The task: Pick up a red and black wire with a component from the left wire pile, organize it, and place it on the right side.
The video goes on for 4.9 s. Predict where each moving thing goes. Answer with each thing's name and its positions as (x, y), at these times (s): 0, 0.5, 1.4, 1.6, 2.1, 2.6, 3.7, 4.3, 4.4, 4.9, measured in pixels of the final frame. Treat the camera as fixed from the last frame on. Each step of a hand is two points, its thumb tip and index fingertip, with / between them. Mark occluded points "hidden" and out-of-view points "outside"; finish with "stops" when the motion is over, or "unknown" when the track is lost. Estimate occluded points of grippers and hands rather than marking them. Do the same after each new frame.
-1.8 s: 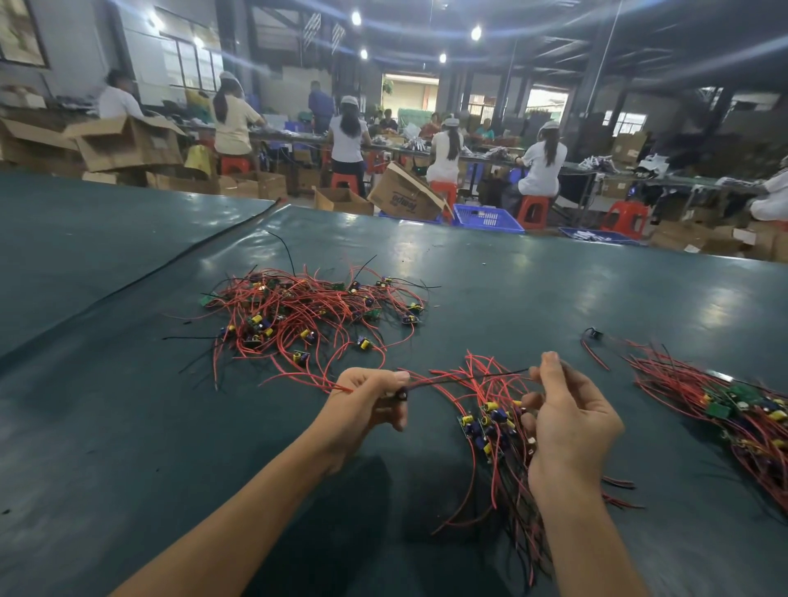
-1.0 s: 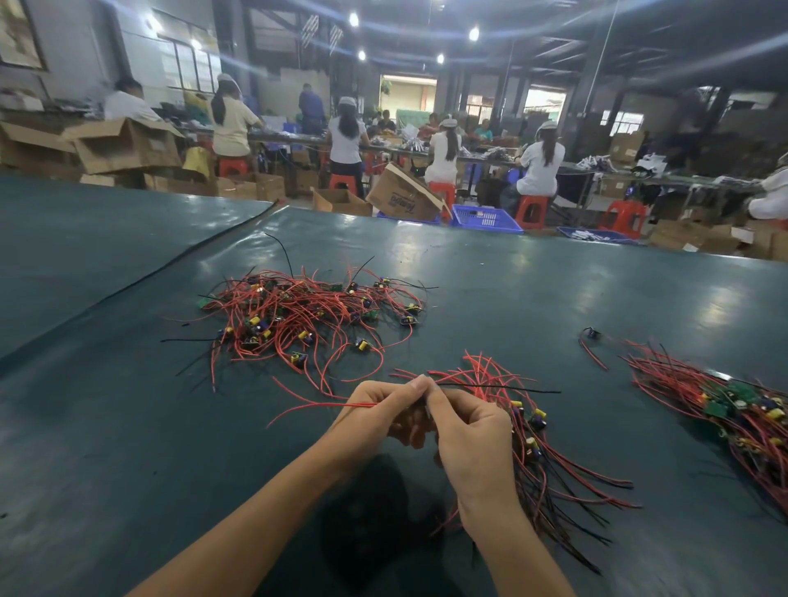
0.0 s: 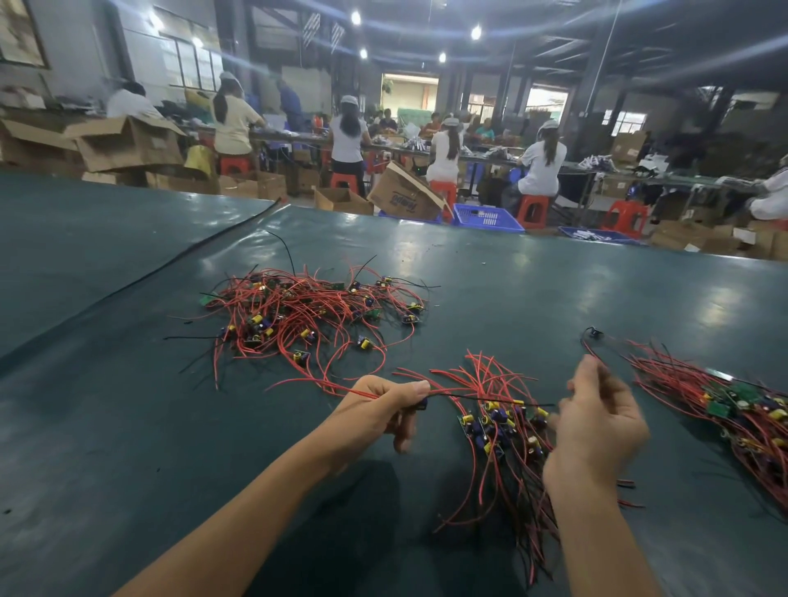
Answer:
small circuit board with red and black wires: (419, 401) (426, 402) (519, 404) (512, 405) (528, 423) (528, 423) (528, 423) hidden hidden hidden
small circuit board with red and black wires: (299, 357) (299, 357) hidden hidden (336, 330) (395, 351) (434, 392) (436, 396) (437, 398) (429, 391)
left hand: (429, 382)/(414, 439) (439, 399)/(425, 431) (337, 375)/(319, 346) (301, 368)/(302, 349) (343, 341)/(340, 323) (390, 345)/(406, 343) (441, 381)/(448, 418) (447, 390)/(430, 428) (448, 394)/(428, 431) (437, 376)/(443, 420)
right hand: (586, 357)/(582, 362) (387, 405)/(401, 365) (501, 389)/(523, 366) (479, 383)/(500, 351) (419, 397)/(418, 380) (416, 384)/(398, 394) (440, 372)/(427, 378) (480, 365)/(475, 367) (501, 365)/(502, 365) (436, 363)/(419, 385)

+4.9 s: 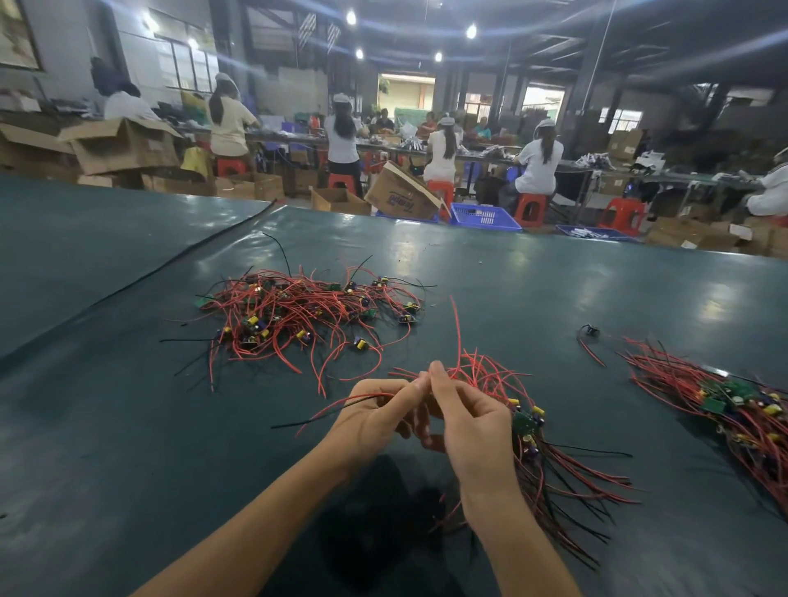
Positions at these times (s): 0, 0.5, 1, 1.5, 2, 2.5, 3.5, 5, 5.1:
small circuit board with red and black wires: (422, 391) (426, 393) (410, 384) (369, 347) (413, 409) (420, 390) (410, 383) (414, 389) (410, 384)
left hand: (432, 376)/(438, 420) (437, 386)/(421, 422) (419, 376)/(398, 417) (365, 334)/(389, 356) (434, 380)/(439, 418) (446, 410)/(442, 424) (418, 360)/(413, 420) (413, 361)/(409, 421) (407, 352)/(405, 403)
right hand: (431, 363)/(413, 385) (470, 359)/(465, 367) (510, 358)/(515, 351) (541, 347)/(494, 346) (423, 374)/(400, 395) (443, 367)/(418, 375) (477, 349)/(462, 386) (406, 388)/(413, 374) (405, 392)/(412, 375)

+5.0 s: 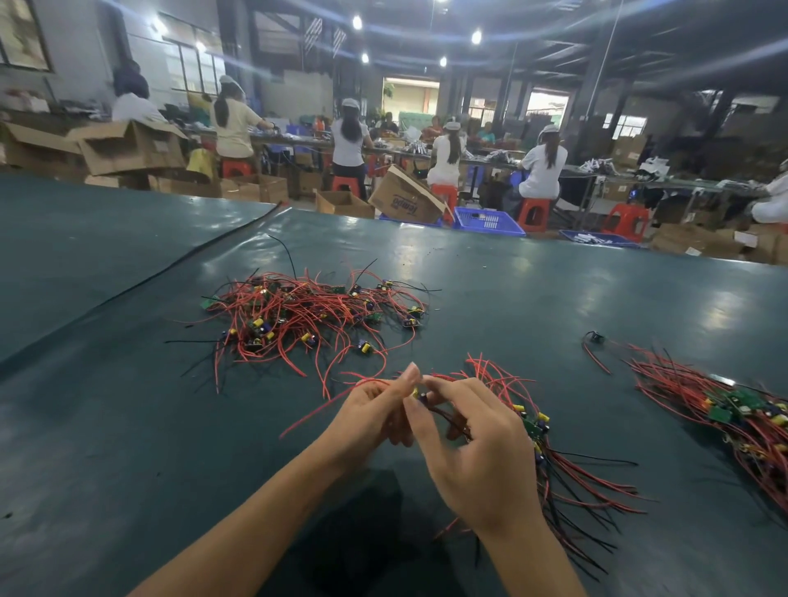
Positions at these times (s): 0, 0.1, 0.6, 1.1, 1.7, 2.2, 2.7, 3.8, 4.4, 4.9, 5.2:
small circuit board with red and black wires: (421, 395) (416, 390) (491, 400) (493, 417) hidden hidden hidden hidden hidden hidden hidden
small circuit board with red and black wires: (364, 348) (364, 348) (364, 348) (364, 348) (435, 385) (439, 389) (471, 400) (461, 406) (425, 415) (444, 413) (439, 416)
left hand: (419, 366)/(416, 427) (414, 357)/(411, 409) (347, 387)/(339, 365) (343, 373)/(345, 371) (401, 382)/(421, 356) (403, 387)/(430, 359) (395, 376)/(403, 369) (436, 416)/(443, 385) (413, 374)/(443, 413) (454, 398)/(455, 426) (449, 401)/(443, 429)
right hand: (413, 394)/(420, 380) (411, 398)/(419, 381) (483, 390)/(495, 400) (456, 384)/(457, 382) (425, 408)/(443, 370) (432, 395)/(433, 375) (474, 365)/(465, 386) (475, 373)/(470, 419) (436, 387)/(431, 396) (443, 388)/(440, 401) (436, 389)/(424, 396)

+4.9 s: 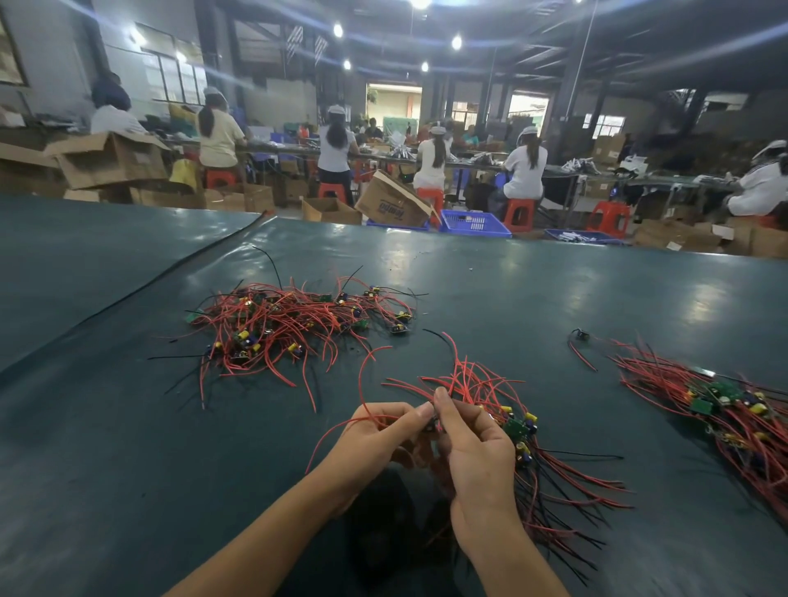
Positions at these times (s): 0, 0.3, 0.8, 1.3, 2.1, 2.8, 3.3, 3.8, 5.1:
small circuit board with red and black wires: (430, 420) (424, 422) (424, 423) (424, 410) (403, 400) (368, 376) (408, 438) (434, 389) (418, 403)
left hand: (440, 404)/(443, 431) (436, 407)/(431, 435) (426, 410)/(419, 441) (437, 393)/(434, 426) (411, 380)/(416, 412) (378, 359)/(374, 393) (429, 420)/(420, 459) (453, 427)/(440, 448) (421, 382)/(433, 418)
right hand: (430, 393)/(427, 407) (423, 395)/(410, 403) (486, 380)/(483, 389) (444, 381)/(433, 397) (498, 370)/(480, 389) (443, 405)/(424, 394) (402, 396)/(377, 410) (447, 383)/(436, 389) (422, 390)/(407, 390)

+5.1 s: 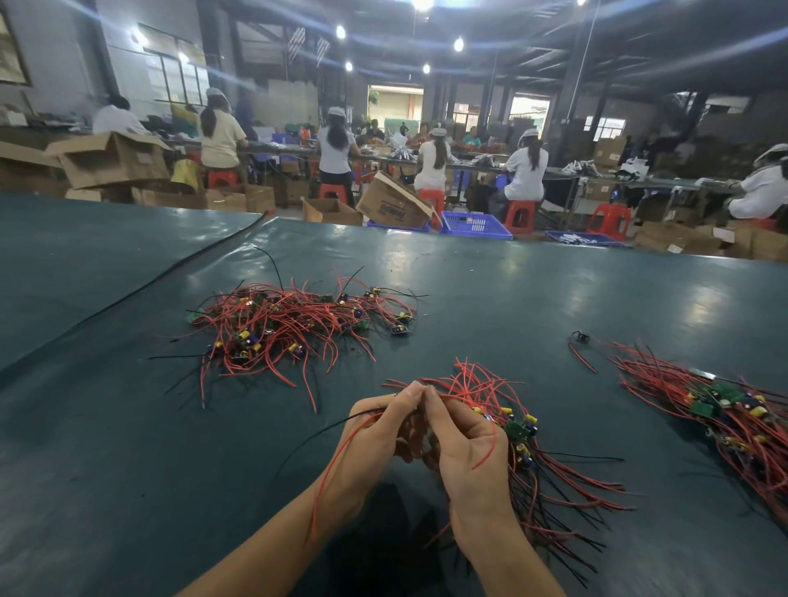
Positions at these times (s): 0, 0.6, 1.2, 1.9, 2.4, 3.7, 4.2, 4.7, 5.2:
small circuit board with red and black wires: (419, 404) (419, 406) (427, 411) (418, 395) (496, 401) (483, 421) hidden hidden hidden
small circuit board with red and black wires: (295, 350) (295, 350) (295, 350) (295, 350) (295, 350) (295, 350) (295, 350) (295, 350) (313, 381)
left hand: (422, 384)/(433, 420) (422, 386)/(416, 441) (431, 394)/(429, 440) (418, 381)/(429, 419) (463, 433)/(450, 464) (295, 351)/(246, 309) (248, 364)/(235, 343) (252, 377)/(255, 360) (318, 379)/(304, 371)
right hand: (422, 392)/(407, 391) (515, 368)/(501, 370) (460, 374)/(443, 379) (433, 377)/(415, 396) (509, 381)/(487, 400) (392, 421)/(391, 413) (433, 413)/(434, 413) (465, 402)/(479, 388) (431, 402)/(444, 382)

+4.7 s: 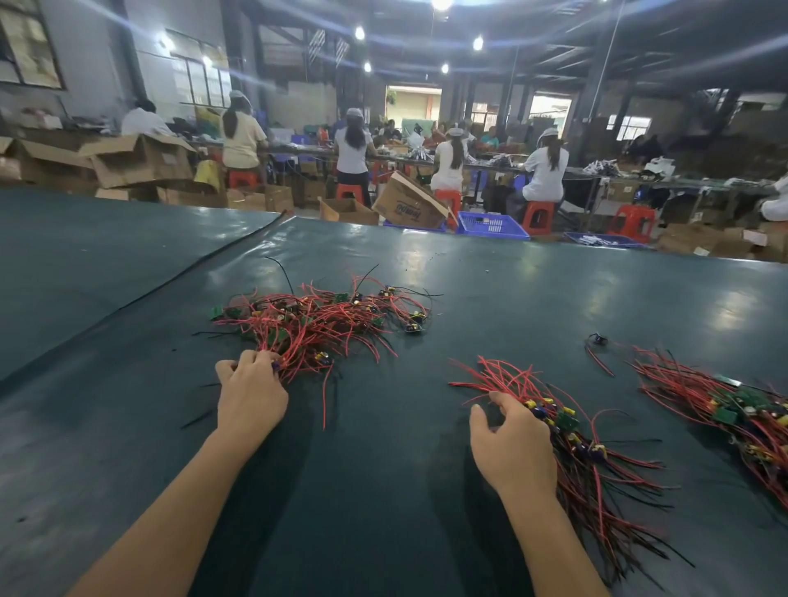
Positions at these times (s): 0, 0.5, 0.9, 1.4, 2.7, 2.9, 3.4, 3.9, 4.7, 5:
small circuit board with red and black wires: (321, 359) (325, 371) (384, 394) (405, 434) (416, 400) (421, 402) (412, 388) (423, 391) (432, 409) (428, 410)
left hand: (268, 370)/(271, 354) (332, 374)/(318, 366) (393, 400)/(396, 370) (423, 444)/(425, 397) (405, 390)/(393, 387) (415, 397)/(405, 394) (405, 392)/(418, 393) (416, 400)/(419, 394) (429, 398)/(434, 424) (434, 404)/(438, 429)
right hand: (477, 400)/(492, 387) (443, 400)/(457, 381) (398, 374)/(383, 400) (424, 397)/(411, 413) (420, 393)/(414, 400) (418, 392)/(413, 393) (436, 392)/(425, 390) (434, 390)/(418, 411) (427, 395)/(416, 402) (469, 380)/(471, 390)

